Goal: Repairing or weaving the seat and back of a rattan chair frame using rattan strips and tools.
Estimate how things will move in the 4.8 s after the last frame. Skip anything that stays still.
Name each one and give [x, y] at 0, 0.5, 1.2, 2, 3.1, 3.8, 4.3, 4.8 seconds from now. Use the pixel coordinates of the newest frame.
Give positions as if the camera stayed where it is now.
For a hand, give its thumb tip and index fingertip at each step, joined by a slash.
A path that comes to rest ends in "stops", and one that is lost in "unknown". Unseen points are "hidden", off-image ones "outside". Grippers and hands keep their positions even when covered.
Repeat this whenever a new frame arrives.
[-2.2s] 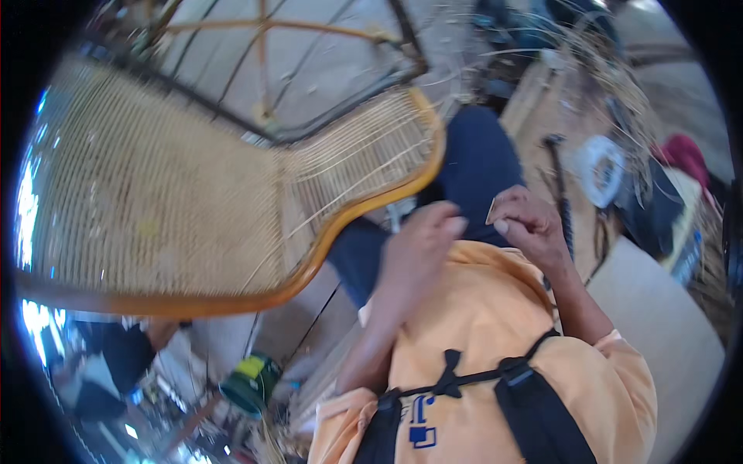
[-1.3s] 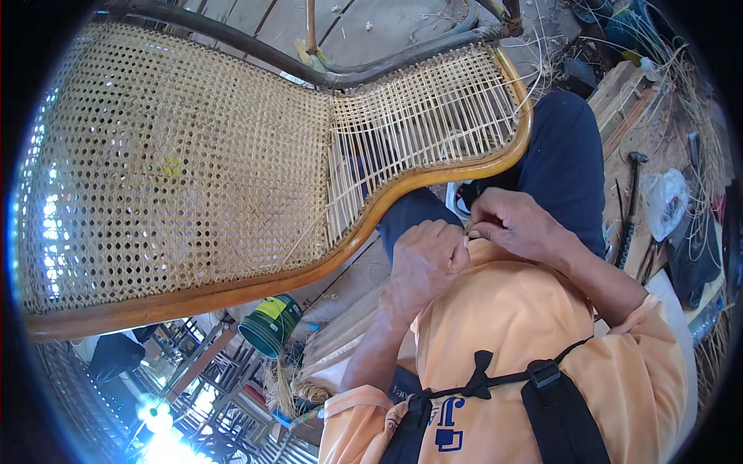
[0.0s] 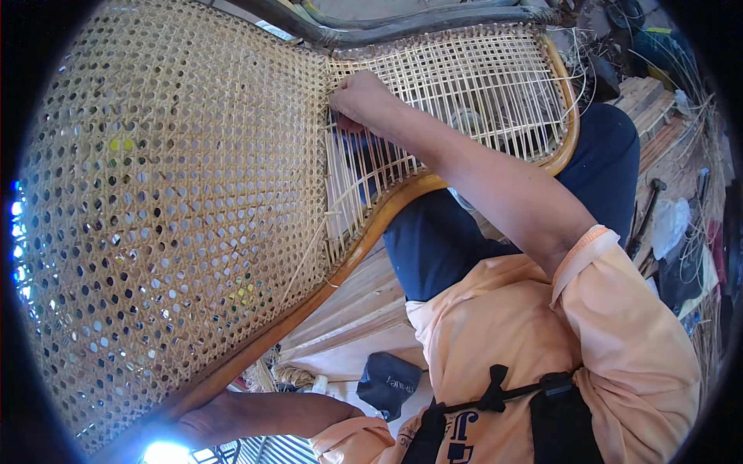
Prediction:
rattan chair: [284, 162] [285, 163] [288, 163] [262, 148] [281, 181] [288, 194] stops
hammer with black wrapped handle: [641, 229] [641, 229] [641, 229] [641, 229] [369, 197] [363, 193] [373, 187] [372, 188]
left hand: [141, 416]/[125, 390] [148, 408]/[131, 391] [135, 351]/[119, 349] [117, 354]/[131, 367] [124, 382]/[114, 360] [129, 393]/[115, 374] [134, 398]/[120, 371] [132, 390]/[129, 376]
right hand: [333, 102]/[335, 110] [331, 98]/[332, 105] [334, 93]/[334, 96] [654, 154]/[649, 145] [347, 157]/[354, 179] [355, 143]/[348, 181] [368, 141]/[359, 178] [368, 146]/[358, 181]

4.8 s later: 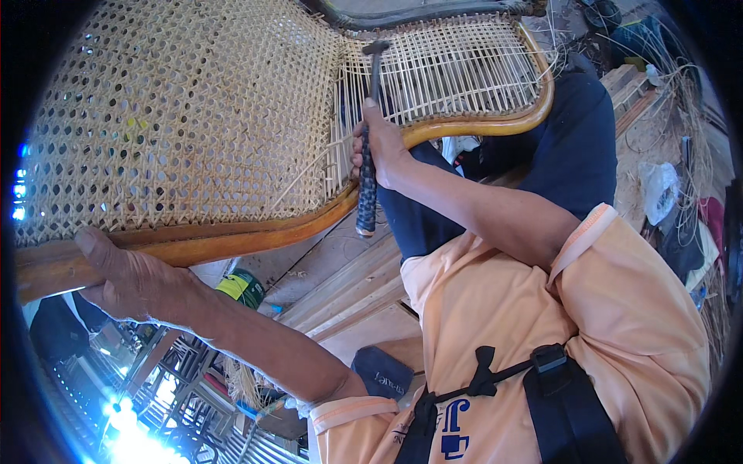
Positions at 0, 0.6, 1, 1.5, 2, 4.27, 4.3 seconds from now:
rattan chair: [296, 116] [307, 106] [279, 78] [274, 81] [301, 70] [309, 74] [307, 76]
hammer with black wrapped handle: [370, 133] [486, 102] [651, 230] [639, 233] [639, 233] hidden hidden
knife with dark wrapped handle: hidden hidden hidden hidden [649, 215] [382, 58] [374, 58]
left hand: [91, 221]/[93, 245] [92, 231]/[92, 236] [89, 227]/[83, 262] [110, 219]/[93, 261] [523, 54]/[518, 46] [570, 86]/[571, 93] [570, 87]/[571, 94]
right hand: [369, 100]/[358, 132] [477, 68]/[469, 96] [632, 243]/[638, 243] [600, 240]/[607, 234] [648, 209]/[647, 205] [390, 59]/[393, 62] [386, 53]/[390, 57]

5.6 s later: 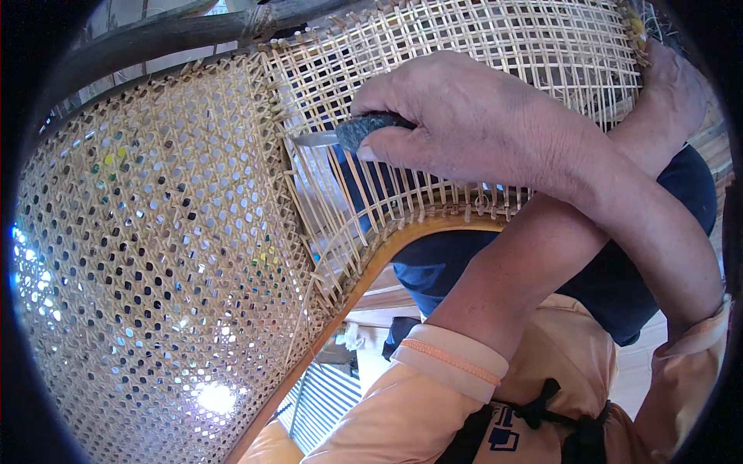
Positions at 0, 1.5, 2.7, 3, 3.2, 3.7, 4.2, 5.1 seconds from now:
rattan chair: [255, 197] [256, 182] [237, 251] [233, 223] [225, 213] [226, 206] [231, 206] [232, 199]
knife with dark wrapped handle: [351, 133] [346, 116] [340, 151] [335, 142] [333, 142] [326, 153] [325, 148] [324, 162]
left hand: [655, 144]/[652, 145] [638, 146]/[637, 144] unknown
right hand: [372, 140]/[378, 114] [354, 118]/[380, 118] [357, 168]/[354, 165] [352, 161]/[349, 161] [345, 157]/[345, 154] [326, 174]/[338, 190] [321, 171]/[336, 176] [331, 188]/[334, 184]

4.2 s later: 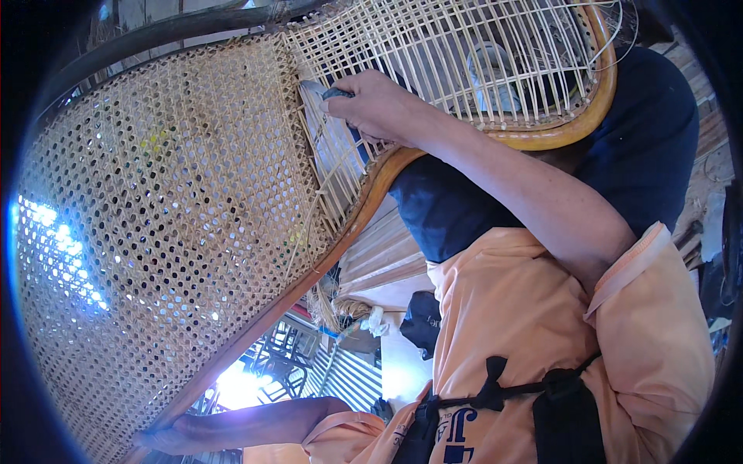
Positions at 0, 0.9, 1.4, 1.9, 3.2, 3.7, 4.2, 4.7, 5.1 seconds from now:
rattan chair: [261, 157] [263, 151] [263, 152] [267, 155] [281, 143] [273, 143] [269, 142] [262, 148] [262, 148]
knife with dark wrapped handle: [330, 94] [329, 103] [337, 102] hidden [350, 62] [357, 54] [411, 52] [490, 56] [596, 35]
long rattan weaving strip: [354, 148] [354, 148] [354, 148] [354, 148] [354, 148] [354, 148] [354, 148] [354, 148] [436, 97]
left hand: [136, 433]/[137, 427] [138, 426]/[134, 426] [144, 430]/[134, 432] [151, 437]/[136, 440] [141, 441]/[127, 416] [134, 435]/[130, 422] [136, 441]/[127, 427] [381, 125]/[364, 97] [328, 240]/[311, 226]
right hand: [326, 109]/[339, 116] [332, 120]/[338, 123] [345, 114]/[346, 99] [330, 60]/[337, 57] [357, 60]/[366, 62] [369, 70]/[377, 56] [413, 62]/[421, 50] [520, 76]/[511, 49] [611, 57]/[601, 27]

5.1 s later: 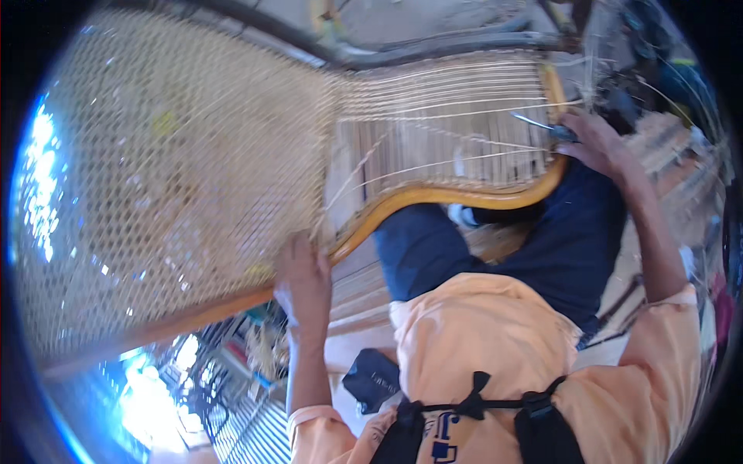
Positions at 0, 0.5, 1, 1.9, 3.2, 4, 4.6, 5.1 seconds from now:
knife with dark wrapped handle: [555, 130] [553, 129] [586, 111] [593, 104] [625, 107] [537, 111] [548, 111] [545, 133]
long rattan weaving strip: [430, 165] [410, 128] [433, 160] [452, 153] [472, 161] [380, 196] [397, 208] [462, 156]
left hand: [317, 255]/[307, 239] [308, 242]/[304, 246] [317, 233]/[316, 231] [315, 207]/[313, 208] [321, 213]/[308, 226] [140, 401]/[144, 397] [189, 414]/[168, 383] [440, 160]/[450, 149]
right hand: [564, 146]/[560, 123] [566, 145]/[564, 122] [600, 130]/[591, 106] [604, 126]/[611, 112] [629, 129]/[630, 121] [546, 129]/[548, 107] [560, 128]/[559, 105] [553, 150]/[556, 134]

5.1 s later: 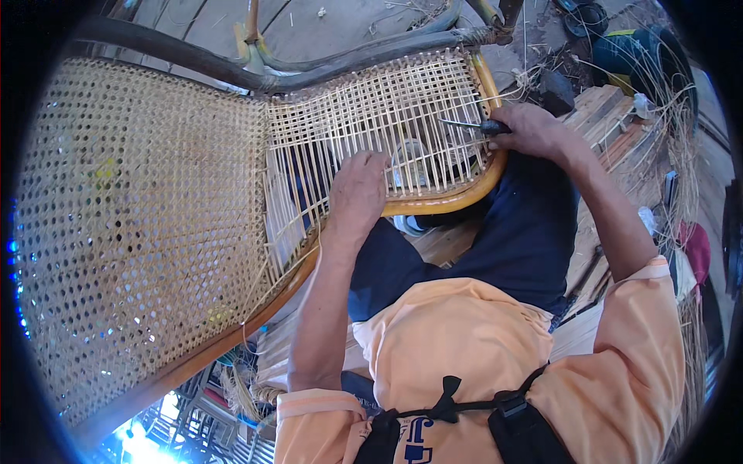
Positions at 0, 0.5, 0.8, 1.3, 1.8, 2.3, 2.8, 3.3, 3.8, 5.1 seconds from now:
knife with dark wrapped handle: [484, 126] [505, 135] [482, 79] [421, 109] [393, 155] [355, 121] [364, 169] [349, 123] [337, 131] [320, 138]
long rattan weaving strip: [401, 164] [414, 168] [461, 138] [335, 181] [356, 190] [183, 193] stops
left hand: [378, 171]/[387, 158] [393, 181]/[405, 173] [454, 160]/[458, 154] [350, 163]/[352, 147] [337, 156]/[342, 135] [278, 146]/[287, 142] [247, 152]/[285, 137] [249, 188]/[275, 170] [233, 233]/[253, 207] [331, 318]/[334, 315]
right hand: [494, 142]/[495, 125] [519, 142]/[518, 128] [490, 88]/[500, 71] [437, 117]/[439, 115] [411, 143]/[411, 135] [364, 114]/[363, 112] [377, 161]/[372, 154] [359, 127]/[365, 126] [351, 145]/[351, 144] [334, 130]/[337, 131]

